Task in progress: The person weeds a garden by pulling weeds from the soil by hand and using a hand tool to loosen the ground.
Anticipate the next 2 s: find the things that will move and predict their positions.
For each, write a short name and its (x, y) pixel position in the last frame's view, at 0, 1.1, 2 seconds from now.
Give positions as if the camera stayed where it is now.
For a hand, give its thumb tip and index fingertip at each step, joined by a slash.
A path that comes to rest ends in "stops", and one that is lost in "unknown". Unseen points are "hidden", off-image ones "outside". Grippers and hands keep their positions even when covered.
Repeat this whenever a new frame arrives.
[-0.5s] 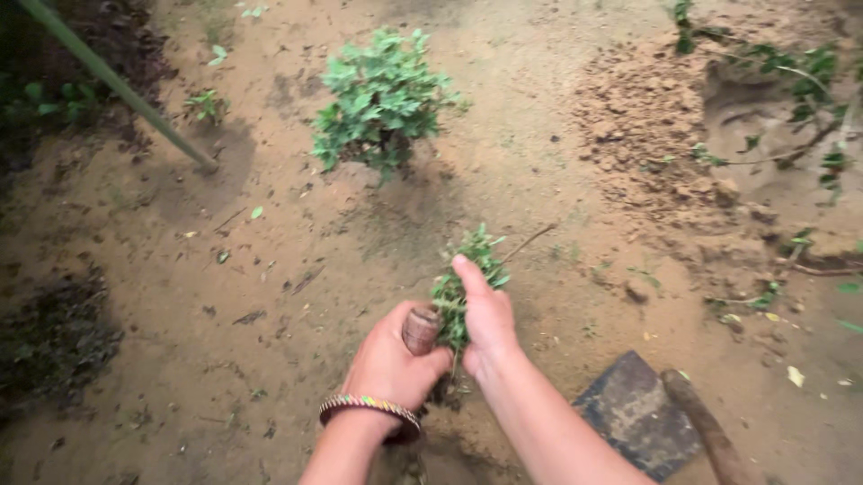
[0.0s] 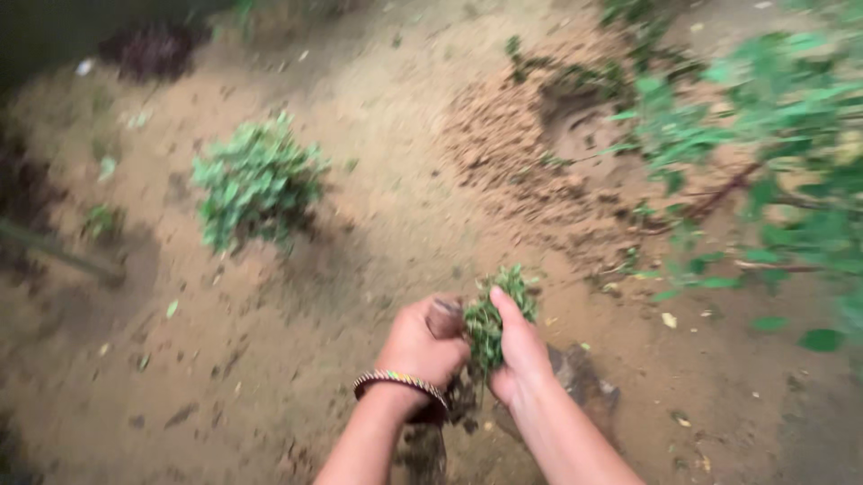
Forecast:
bunch of green weeds: (491, 323) outside hidden
right hand: (493, 288)/(478, 296) outside unknown

